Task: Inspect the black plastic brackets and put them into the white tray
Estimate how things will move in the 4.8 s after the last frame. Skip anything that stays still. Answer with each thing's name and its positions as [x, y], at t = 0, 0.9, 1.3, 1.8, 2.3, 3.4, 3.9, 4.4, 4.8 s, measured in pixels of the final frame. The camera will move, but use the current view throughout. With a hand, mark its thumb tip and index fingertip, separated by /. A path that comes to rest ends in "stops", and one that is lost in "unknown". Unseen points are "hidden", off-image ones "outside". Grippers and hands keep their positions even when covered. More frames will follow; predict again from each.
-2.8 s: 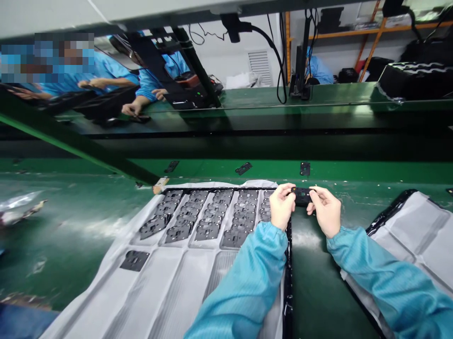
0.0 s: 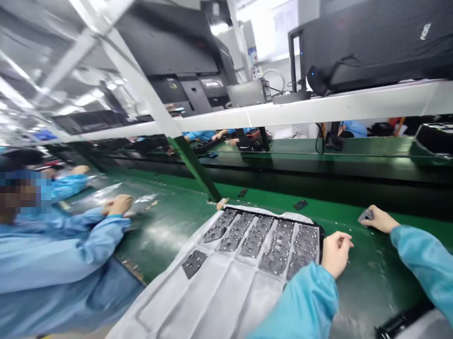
black plastic bracket: [366, 217] [347, 233] [347, 234] [344, 235] [338, 231] [342, 232] [338, 235] stops
left hand: [346, 238]/[351, 240] [345, 238]/[343, 240] [345, 239]/[344, 242] [345, 239]/[345, 243] [339, 233]/[337, 230] [345, 234]/[343, 233] [335, 231]/[340, 230] [333, 234]/[338, 230] [332, 231]/[338, 231]
right hand: [358, 216]/[365, 214] [352, 231]/[351, 236] [354, 233]/[351, 235] [355, 235]/[350, 235] [354, 229]/[353, 226] [351, 231]/[350, 230] [350, 231]/[349, 231] [347, 233]/[349, 234] [347, 234]/[350, 234]

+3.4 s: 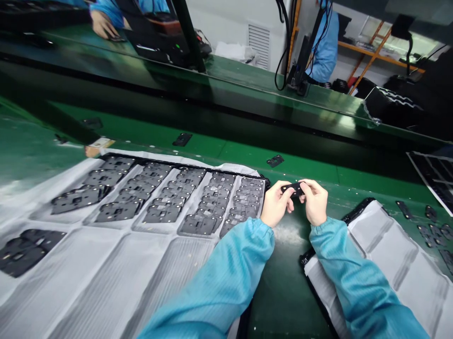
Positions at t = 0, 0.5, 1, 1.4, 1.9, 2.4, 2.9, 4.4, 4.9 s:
black plastic bracket: [293, 188] [290, 190] [289, 190] [288, 190] [289, 190] [292, 189] [289, 191] outside outside
black plastic bracket: [275, 161] [275, 161] [275, 161] [275, 161] [275, 161] [275, 161] [275, 161] hidden [292, 195]
left hand: [295, 188]/[293, 186] [285, 185]/[290, 183] [283, 188]/[288, 184] [282, 185]/[288, 184] [283, 186]/[289, 184] [285, 183]/[285, 180] [284, 184]/[285, 181] outside [114, 203]/[103, 184]

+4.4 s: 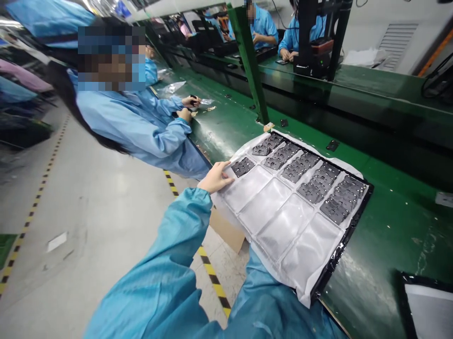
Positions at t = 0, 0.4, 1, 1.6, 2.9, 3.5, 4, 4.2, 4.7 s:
black plastic bracket: hidden [436, 214] [429, 209] [430, 209] [434, 211] [427, 208] [433, 210] [434, 212] [427, 208]
left hand: [235, 178]/[233, 163] [292, 161]/[290, 149] [402, 211]/[392, 209] [405, 215]/[396, 212] [401, 215]/[394, 212] [403, 211]/[393, 209] [414, 216]/[397, 215] [413, 218]/[398, 217] [398, 198]/[393, 201]

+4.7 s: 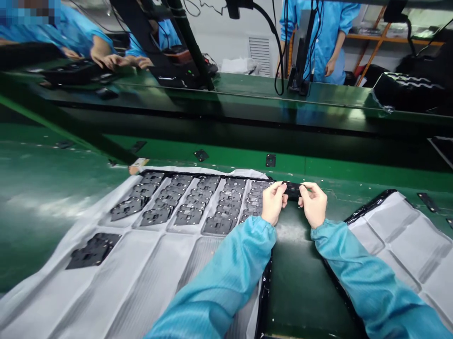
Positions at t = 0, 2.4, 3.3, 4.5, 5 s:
black plastic bracket: [292, 190] [292, 187] [289, 192] [66, 266] [54, 274]
left hand: [288, 184]/[289, 186] [287, 192]/[287, 179] [285, 184]/[285, 181] [43, 275]/[46, 260] [41, 293]/[51, 276]

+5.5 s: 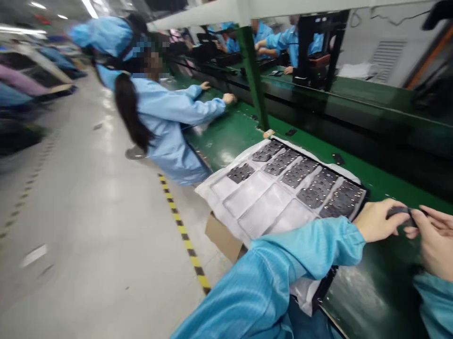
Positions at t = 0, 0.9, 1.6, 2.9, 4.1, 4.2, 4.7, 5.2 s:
black plastic bracket: [401, 214] [393, 220] [394, 217] [395, 221] [389, 216] [387, 215] [388, 216] [391, 218]
left hand: [417, 218]/[414, 206] [412, 211]/[397, 203] [411, 215]/[399, 207] [411, 219]/[401, 212] [410, 213]/[398, 206] [410, 212]/[397, 205] [413, 214]/[397, 206] [419, 220]/[403, 211]
right hand: [412, 210]/[429, 206] [427, 217]/[422, 214] [429, 218]/[424, 218] [431, 222]/[421, 220] [425, 221]/[419, 218] [424, 221]/[418, 217] [430, 220]/[420, 216] [433, 222]/[424, 220]

